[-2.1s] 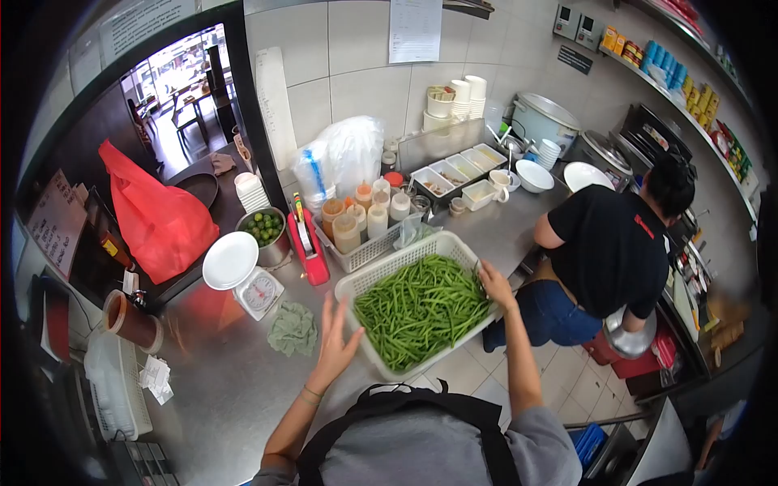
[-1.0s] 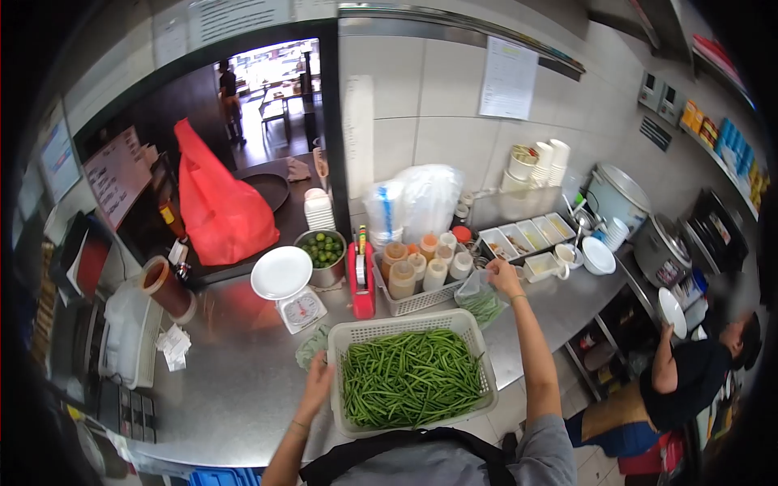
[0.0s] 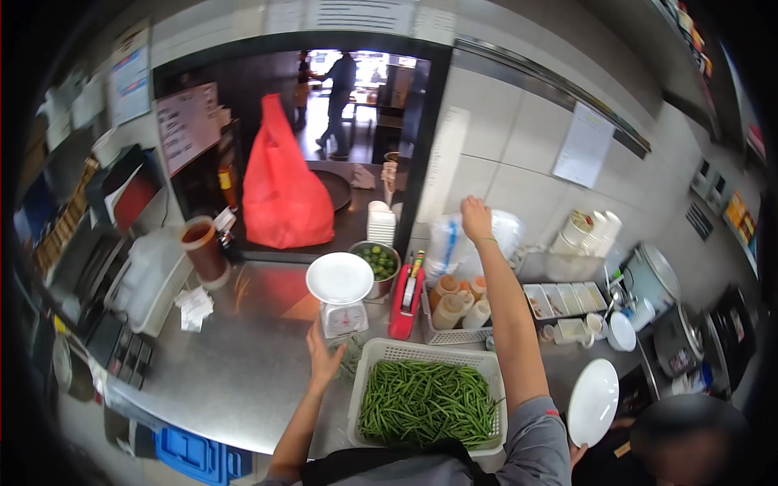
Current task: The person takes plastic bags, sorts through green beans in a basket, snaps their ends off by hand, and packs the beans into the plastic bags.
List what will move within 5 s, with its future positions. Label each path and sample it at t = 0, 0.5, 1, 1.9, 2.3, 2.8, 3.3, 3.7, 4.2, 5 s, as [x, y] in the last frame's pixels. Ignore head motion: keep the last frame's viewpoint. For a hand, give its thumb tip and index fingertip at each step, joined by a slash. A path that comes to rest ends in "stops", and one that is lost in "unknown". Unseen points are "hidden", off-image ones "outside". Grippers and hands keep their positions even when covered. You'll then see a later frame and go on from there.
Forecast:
clear plastic bag: [468, 247] [482, 224] [454, 303] [392, 336] [381, 330] [383, 331] [383, 331] [369, 330] [401, 387] [406, 385]
handful of green beans: hidden hidden hidden hidden hidden hidden hidden hidden [463, 368] [443, 379]
left hand: [344, 346]/[316, 319] [350, 375]/[344, 345] [407, 331]/[423, 312] [367, 351]/[365, 337] [359, 348]/[354, 334] [358, 345]/[355, 334] [359, 348]/[354, 333] [352, 347]/[343, 328] [384, 418]/[398, 399] [426, 396]/[431, 369]
right hand: [467, 211]/[464, 208] [488, 170]/[486, 161] [454, 221]/[456, 217] [380, 426]/[382, 397] [406, 402]/[407, 385] [416, 400]/[421, 369] [393, 418]/[418, 376] [400, 402]/[410, 377] [448, 372]/[451, 361] [434, 378]/[441, 364]

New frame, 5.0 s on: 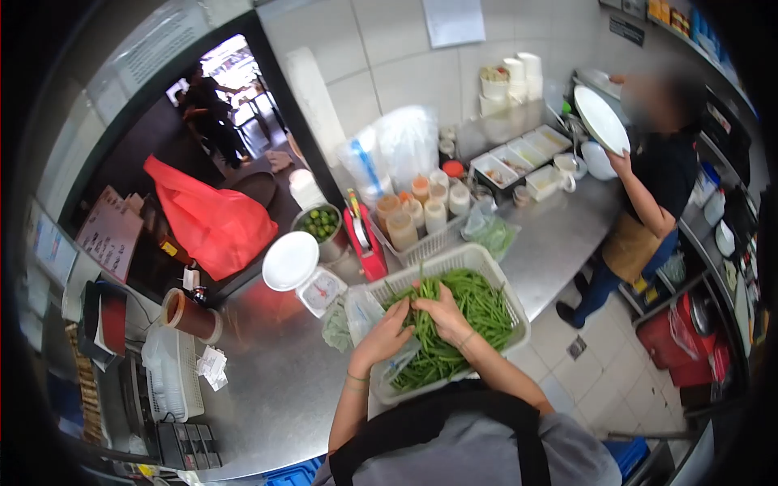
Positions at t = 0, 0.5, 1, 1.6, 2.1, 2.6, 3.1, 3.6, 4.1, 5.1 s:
clear plastic bag: [368, 321] [368, 321] [368, 321] [368, 321] [368, 321] [368, 321] [368, 321] [368, 321] [368, 321] [378, 298]
handful of green beans: [424, 298] [428, 303] [443, 296] [449, 277] [448, 278] [446, 282] [443, 285] [437, 286] [485, 280] [393, 303]
left hand: [416, 324]/[408, 295] [390, 252]/[388, 250] [436, 286]/[434, 271] [438, 296]/[441, 309] [435, 275]/[424, 277] [432, 304]/[418, 293] [426, 283]/[423, 276] [395, 285]/[415, 269] [383, 388]/[380, 376] [395, 328]/[389, 285]
right hand: [415, 302]/[415, 284] [422, 293]/[421, 283] [439, 276]/[432, 271] [454, 247]/[453, 241] [450, 257]/[449, 251] [454, 255]/[454, 254] [448, 258]/[445, 255] [438, 263]/[442, 252] [489, 254]/[485, 251] [385, 309]/[382, 289]

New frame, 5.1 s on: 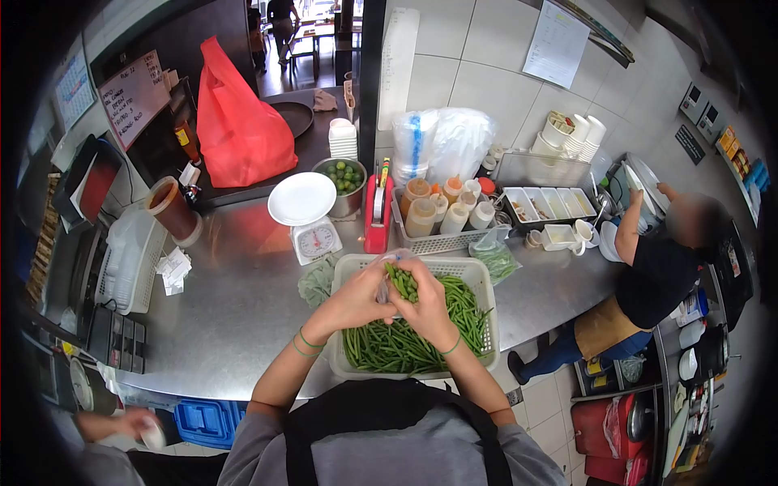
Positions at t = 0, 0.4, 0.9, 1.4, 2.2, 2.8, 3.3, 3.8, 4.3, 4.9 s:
clear plastic bag: [391, 272] [403, 300] [416, 276] [387, 262] [381, 268] [376, 268] [393, 269] [383, 259] [382, 278] [382, 278]
handful of green beans: [402, 283] [406, 312] [411, 290] [383, 268] hidden hidden hidden hidden hidden hidden
handful of green beans: hidden hidden hidden hidden hidden hidden hidden [432, 284] [419, 274] [433, 279]
left hand: [392, 308]/[402, 264] [418, 337]/[448, 312] [386, 293]/[412, 252] [370, 272]/[380, 237] [361, 279]/[369, 245] [361, 281]/[362, 246] [384, 290]/[403, 269] [377, 276]/[388, 249] [427, 270]/[432, 268] [433, 284]/[435, 268]
right hand: [391, 286]/[400, 266] [392, 317]/[394, 307] [432, 298]/[436, 290] [396, 366]/[387, 309] [401, 306]/[406, 287] [385, 343]/[394, 308] [397, 322]/[397, 302] [427, 296]/[429, 281] [418, 302]/[442, 262] [449, 280]/[430, 272]

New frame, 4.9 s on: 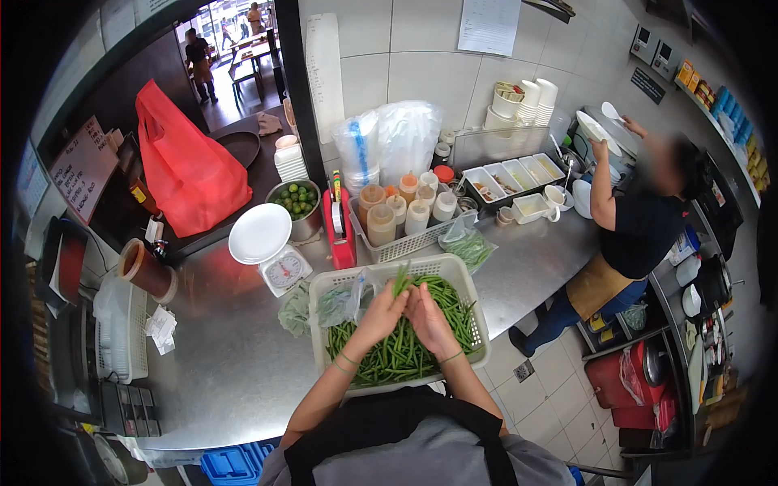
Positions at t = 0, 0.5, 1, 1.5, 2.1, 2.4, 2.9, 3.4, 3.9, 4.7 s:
handful of green beans: [404, 287] [420, 304] [451, 314] [442, 313] [444, 313] [434, 304] [430, 304] [472, 299] [450, 310] [445, 306]
left hand: [405, 293]/[403, 275] [423, 317]/[411, 274] [428, 347]/[404, 316] [417, 319]/[414, 304] [433, 321]/[429, 276] [412, 291]/[418, 281] [380, 292]/[402, 282] [429, 348]/[412, 325] [425, 334]/[417, 324] [420, 310]/[420, 288]
right hand: [419, 285]/[399, 280] [434, 282]/[415, 283] [460, 287]/[451, 286] [445, 292]/[429, 297] [429, 295]/[426, 294] [453, 274]/[445, 287] [441, 281]/[441, 281] [477, 277]/[479, 276] [436, 310]/[436, 299] [442, 296]/[439, 289]

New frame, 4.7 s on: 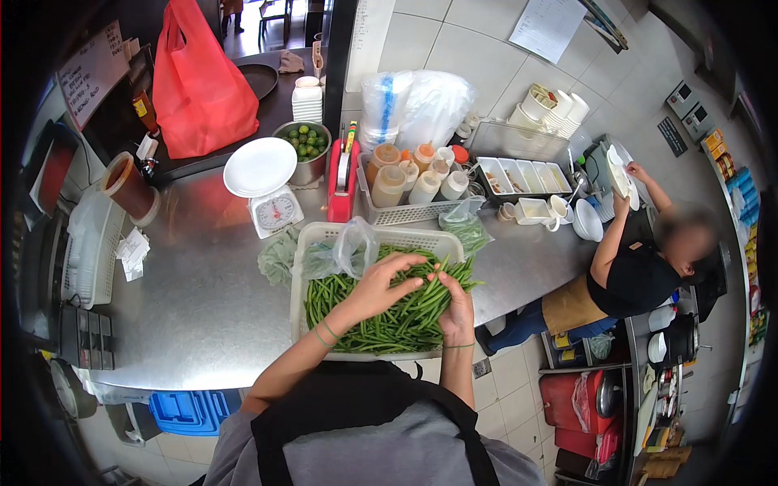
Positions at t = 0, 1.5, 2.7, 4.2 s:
clear plastic bag: [342, 253] [369, 252] [350, 266] [281, 179]
left hand: [418, 283]/[422, 259] [370, 266]/[385, 234] [339, 280]/[374, 227] [352, 297]/[365, 273]
right hand: [441, 273]/[438, 266] [453, 255]/[452, 242] [389, 294]/[391, 265] [406, 294]/[408, 285]

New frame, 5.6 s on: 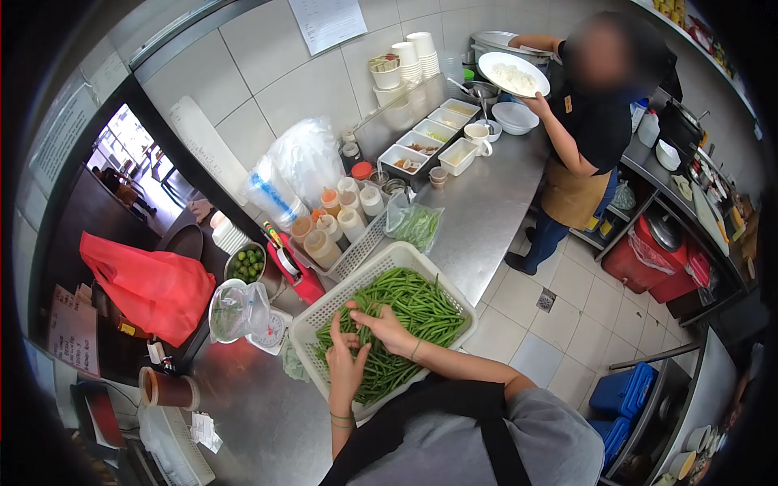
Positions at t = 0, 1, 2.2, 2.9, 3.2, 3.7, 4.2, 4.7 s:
handful of green beans: [362, 323] [368, 302] [355, 321] [352, 322] [356, 322] [354, 326] [354, 329] [364, 322]
left hand: [368, 349]/[342, 318] [354, 339]/[355, 329] [326, 336]/[342, 323] [332, 333]/[341, 320] [332, 335]/[345, 321] [327, 334]/[339, 320] [315, 306]/[343, 293] [315, 314]/[344, 297]
right hand: [353, 312]/[350, 302] [351, 282]/[355, 277] [343, 315]/[340, 312] [340, 312]/[335, 309] [341, 313]/[336, 313] [340, 314]/[335, 312] [334, 316]/[335, 327] [353, 292]/[348, 294]

